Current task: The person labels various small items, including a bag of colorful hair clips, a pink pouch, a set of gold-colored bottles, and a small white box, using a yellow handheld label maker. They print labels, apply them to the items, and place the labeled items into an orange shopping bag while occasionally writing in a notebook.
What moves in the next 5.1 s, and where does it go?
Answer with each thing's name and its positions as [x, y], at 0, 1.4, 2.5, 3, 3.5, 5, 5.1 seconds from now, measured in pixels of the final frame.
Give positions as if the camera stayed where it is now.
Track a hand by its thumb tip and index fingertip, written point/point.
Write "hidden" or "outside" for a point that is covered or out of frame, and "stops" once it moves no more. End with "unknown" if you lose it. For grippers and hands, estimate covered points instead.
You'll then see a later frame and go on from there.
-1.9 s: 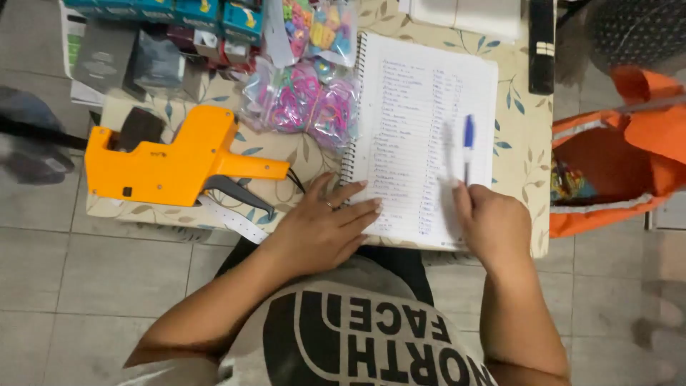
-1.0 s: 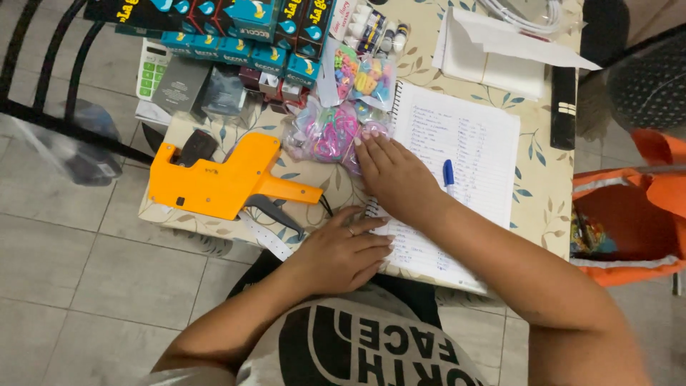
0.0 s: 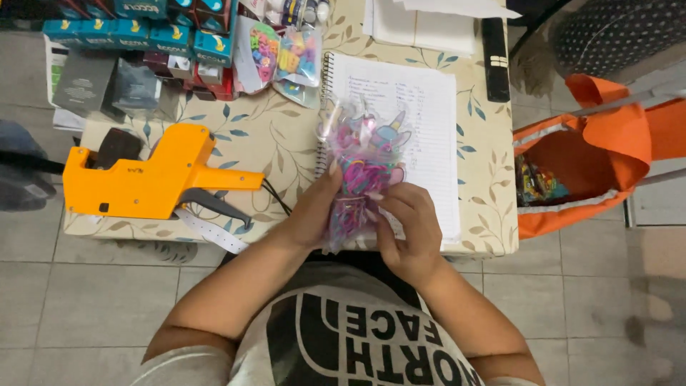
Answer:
bundle of pink unicorn hair-tie pouches: [360, 172] [392, 166] [343, 177] stops
yellow handheld label gun: [155, 179] [155, 179] [163, 180] [344, 153] [382, 148] stops
left hand: [344, 164]/[376, 153] [365, 182]/[364, 156] [164, 238]/[194, 249] [271, 94]/[310, 91] [352, 69]/[387, 84] [350, 72]/[388, 94] [352, 69]/[389, 93]
right hand: [377, 212]/[376, 197] [379, 191]/[400, 196] [207, 223]/[235, 192] [356, 229]/[369, 182] [427, 85]/[426, 79] [434, 113]/[431, 114] [432, 111]/[429, 111]

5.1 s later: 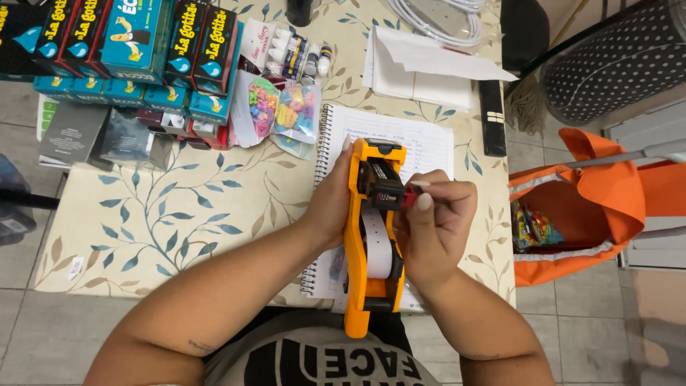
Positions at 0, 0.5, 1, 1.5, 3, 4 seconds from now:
right hand: [430, 194]/[428, 192] [435, 199]/[422, 194] [429, 203]/[419, 202] [440, 203]/[427, 199] stops

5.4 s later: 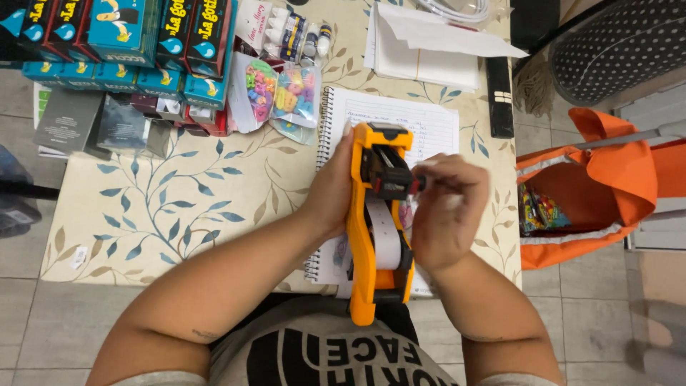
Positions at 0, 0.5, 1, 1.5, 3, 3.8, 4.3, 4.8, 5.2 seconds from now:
yellow handheld label gun: [379, 217] [395, 206] [478, 259] [457, 260] [411, 264] [167, 205] [173, 215] stops
small white price sticker: hidden hidden hidden [412, 137] [338, 117] [214, 276] [278, 246] [372, 241] [386, 216]
small white price sticker: hidden hidden hidden hidden [380, 130] [258, 293] [297, 253] hidden hidden
small white price sticker: hidden hidden hidden hidden [382, 167] [252, 310] [289, 270] hidden hidden
left hand: [343, 130]/[383, 151] [331, 142]/[380, 143] [393, 205]/[430, 216] [360, 167]/[403, 142] [296, 191]/[325, 124] [201, 342]/[199, 274] [261, 280]/[278, 242] [357, 266]/[370, 233] [373, 259]/[391, 222]
right hand: [457, 192]/[434, 170] [403, 311]/[403, 287] [421, 304]/[430, 318] [420, 295]/[426, 304] [398, 329]/[388, 311] [236, 277]/[204, 265] [343, 253]/[335, 232] [381, 240]/[391, 235] [394, 227]/[407, 228]

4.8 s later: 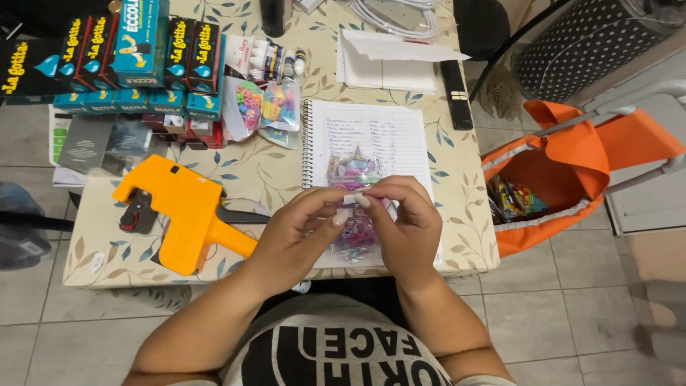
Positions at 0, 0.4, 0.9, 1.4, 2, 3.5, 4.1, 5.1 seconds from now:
small white price sticker: [350, 198] [360, 176] hidden hidden hidden hidden hidden hidden
left hand: [340, 217]/[349, 194] [352, 210]/[365, 182] [320, 175]/[315, 141] [337, 174]/[336, 172] [339, 176]/[342, 177] [357, 212]/[351, 204] [360, 212]/[358, 221] [357, 206]/[351, 215]
right hand: [358, 197]/[365, 191] [367, 185]/[378, 184] [371, 175]/[391, 133] [376, 164]/[393, 156] [353, 178]/[391, 167] [385, 180]/[396, 176] [360, 189]/[401, 170] [358, 185]/[401, 168]

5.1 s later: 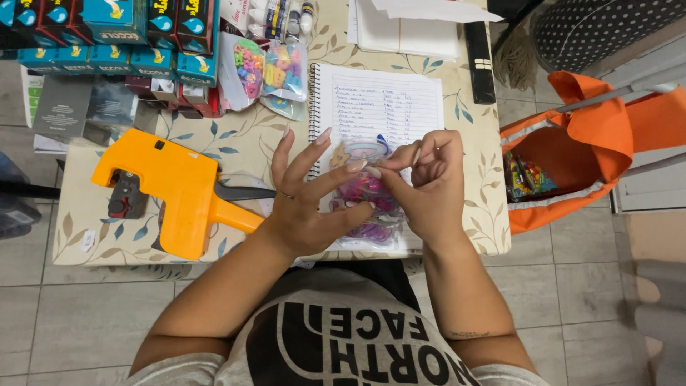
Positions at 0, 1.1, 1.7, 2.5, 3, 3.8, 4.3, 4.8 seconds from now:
bundle of pink unicorn hair-tie pouches: [368, 195] [368, 200] [367, 200] [372, 195] [368, 197] [363, 189] [576, 175] [533, 166]
left hand: [369, 193]/[364, 204] [368, 210]/[357, 204] [372, 207]/[368, 214] [371, 206]/[368, 213] [376, 211]/[366, 214] [345, 185]/[340, 180] [316, 179]/[306, 159] [216, 191]/[222, 174]
right hand: [371, 170]/[422, 154] [353, 155]/[353, 152] [408, 141]/[422, 151] [391, 165]/[398, 157] [376, 168]/[385, 159] [358, 229]/[373, 166] [570, 185]/[580, 169] [540, 169]/[536, 169]

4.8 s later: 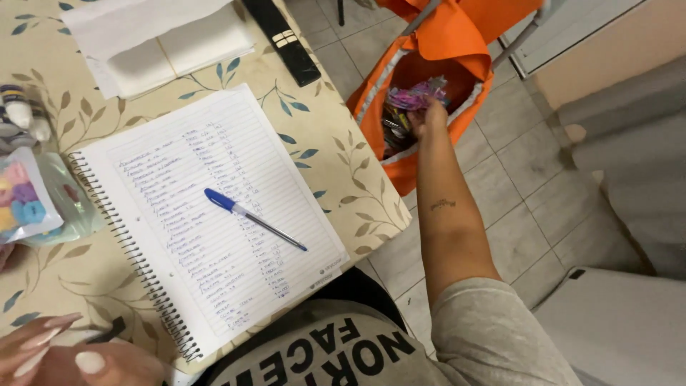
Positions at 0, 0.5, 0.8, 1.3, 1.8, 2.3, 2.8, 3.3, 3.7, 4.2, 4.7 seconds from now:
blue-capped ballpoint pen: [255, 219] [255, 219] [255, 219] [261, 218] [328, 261] [267, 269] [246, 285] [282, 220] [226, 205] [207, 227] [207, 227]
left hand: [59, 357]/[60, 329] [73, 370]/[33, 371] [64, 368]/[34, 371] outside [187, 380]/[190, 368] [200, 369]/[197, 352] [201, 367]/[198, 350] [201, 365]/[198, 349] [201, 368]/[200, 350] outside outside
right hand: [424, 96]/[422, 96] [422, 113]/[427, 116] [325, 232]/[316, 217] [299, 242]/[303, 223] [287, 233]/[279, 218] [219, 285]/[221, 280] [212, 299]/[218, 293] [264, 235]/[268, 233] [278, 210]/[285, 201] [231, 295]/[225, 282] outside/[58, 364]

